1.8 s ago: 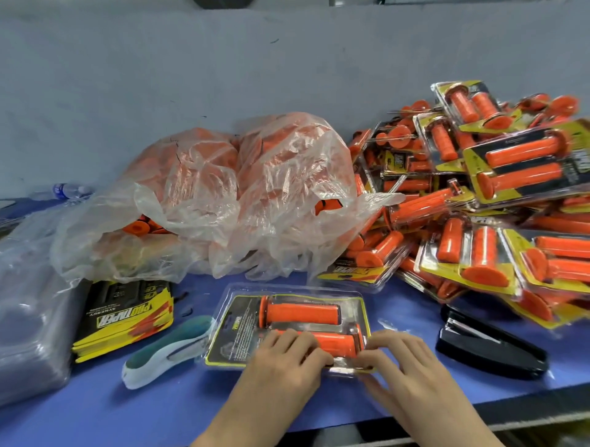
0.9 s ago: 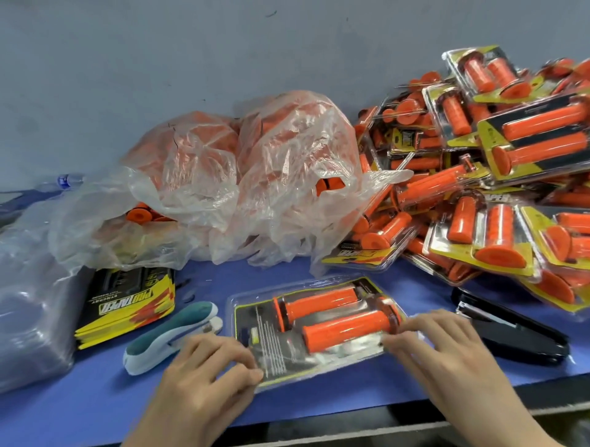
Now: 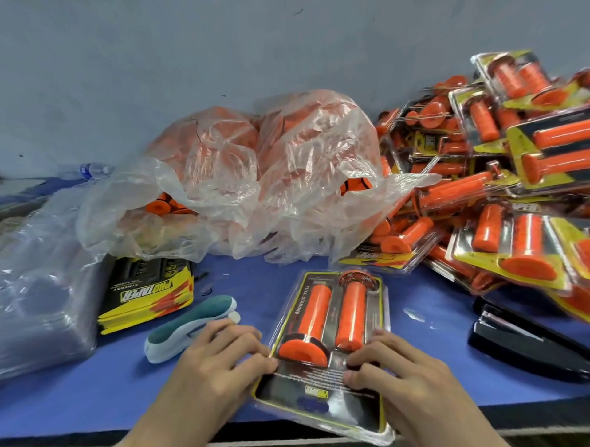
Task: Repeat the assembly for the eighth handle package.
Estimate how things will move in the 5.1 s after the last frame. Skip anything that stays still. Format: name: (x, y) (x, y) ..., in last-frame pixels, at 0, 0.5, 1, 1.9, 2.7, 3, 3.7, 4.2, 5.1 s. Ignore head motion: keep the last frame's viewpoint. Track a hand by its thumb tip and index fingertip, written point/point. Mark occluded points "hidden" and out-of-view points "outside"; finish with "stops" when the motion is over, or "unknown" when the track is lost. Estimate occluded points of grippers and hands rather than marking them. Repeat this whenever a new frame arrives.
blister package of orange handle grips: (330, 350) (343, 340) (379, 326) (365, 347) (369, 350) (370, 350) (368, 345) (336, 326) (347, 345)
left hand: (265, 348)/(269, 361) (343, 380)/(343, 397) (334, 335)/(338, 345) (299, 370)/(297, 373) (295, 357)/(297, 362) (293, 360)/(302, 368) (297, 360)/(302, 363) (254, 326)/(258, 327) (302, 376)/(294, 386)
right hand: (368, 360)/(354, 379) (390, 390)/(365, 377) (443, 364)/(424, 369) (339, 381)/(350, 392) (332, 395)/(319, 386) (341, 399)/(317, 392) (335, 393)/(326, 387) (347, 347)/(343, 347) (409, 395)/(391, 383)

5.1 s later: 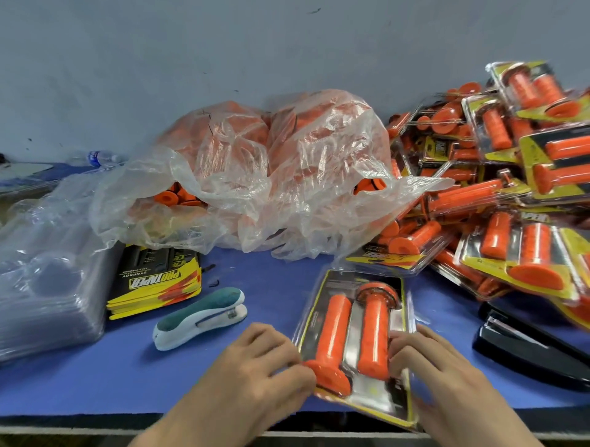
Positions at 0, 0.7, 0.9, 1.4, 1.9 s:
blister package of orange handle grips: (355, 343) (374, 346) (378, 355) (337, 312) (334, 306)
left hand: (310, 370)/(303, 379) (377, 418)/(362, 402) (363, 392)/(361, 401) (368, 352)/(353, 362) (267, 309)/(268, 290)
right hand: (413, 395)/(397, 382) (428, 380)/(424, 398) (435, 389)/(435, 409) (368, 368)/(368, 362) (352, 362)/(342, 349)

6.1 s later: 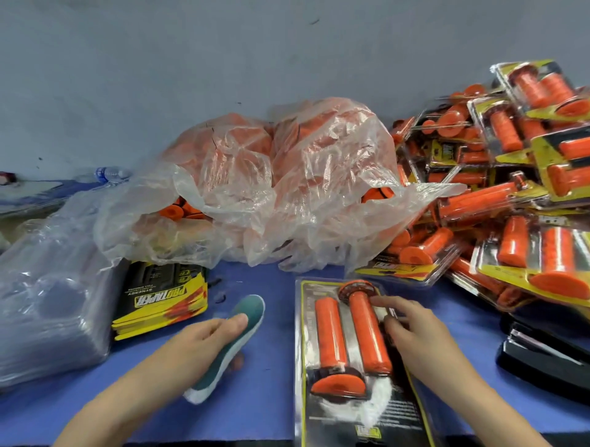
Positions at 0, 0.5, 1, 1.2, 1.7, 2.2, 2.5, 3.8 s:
blister package of orange handle grips: (355, 364) (352, 364) (326, 340) (332, 344) (332, 332) (331, 333) (328, 322) (340, 313)
teal and white stapler: (227, 347) (213, 333) (213, 333) (213, 333) (213, 333) (213, 333) (213, 333) (312, 400)
left hand: (245, 310)/(247, 358) (261, 288)/(258, 286) (268, 290)/(274, 307) (292, 327)/(299, 342) (319, 379)/(317, 363) (329, 365)/(316, 355) (333, 352)/(322, 346) (334, 361)/(320, 433)
right hand: (384, 318)/(363, 305) (381, 309)/(365, 303) (368, 316)/(377, 338) (375, 315)/(379, 335) (374, 306)/(374, 324) (362, 315)/(368, 324) (376, 324)/(368, 320) (365, 349)/(364, 344)

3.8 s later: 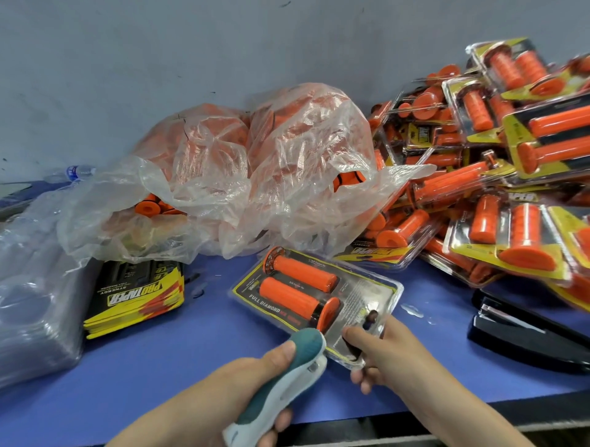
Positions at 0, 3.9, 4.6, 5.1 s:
blister package of orange handle grips: (318, 300) (329, 291) (311, 285) (314, 286)
black stapler: (529, 335) (271, 300) (290, 388) (299, 381)
left hand: (306, 347)/(295, 418) (246, 290)/(261, 291) (297, 324)/(324, 342) unknown
right hand: (342, 333)/(342, 328) (341, 320)/(328, 317) (346, 302)/(341, 311) (356, 304)/(356, 305)

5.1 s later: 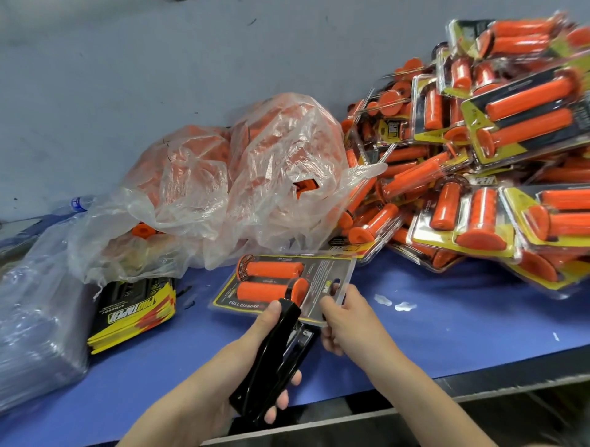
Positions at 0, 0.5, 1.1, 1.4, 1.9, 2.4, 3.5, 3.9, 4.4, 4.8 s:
black stapler: (266, 373) (274, 366) (281, 362) (286, 366) (285, 366) (289, 348) (292, 353) (293, 351) (220, 368) (167, 355)
right hand: (322, 299)/(324, 301) (321, 298)/(321, 293) (319, 292)/(318, 287) (317, 297)/(321, 283) (306, 311)/(318, 291) (319, 310)/(319, 302) (311, 293)/(303, 310) (310, 300)/(309, 316) (314, 315)/(309, 317) (299, 322)/(299, 319)

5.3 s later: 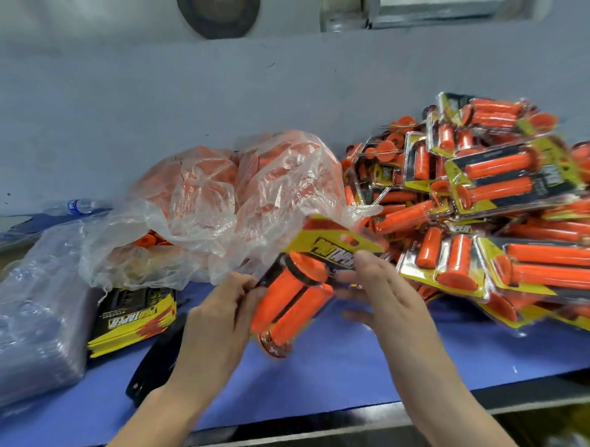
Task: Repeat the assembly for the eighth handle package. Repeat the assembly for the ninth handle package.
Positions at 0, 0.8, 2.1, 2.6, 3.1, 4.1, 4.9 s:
blister package of orange handle grips: (309, 281) (472, 132) hidden hidden hidden hidden hidden
empty clear plastic clamshell: hidden hidden (5, 292) (3, 301) outside (296, 337) (282, 348)
left hand: (263, 286)/(260, 294) (430, 146)/(433, 166) (17, 312)/(22, 298) (1, 341)/(19, 312) outside (239, 339)/(241, 354) (165, 315)/(162, 292)
right hand: (358, 251)/(344, 250) (530, 182)/(516, 175) (153, 300)/(146, 288) (51, 340)/(57, 325) (42, 234)/(45, 228) (381, 358)/(383, 390) (272, 308)/(279, 322)

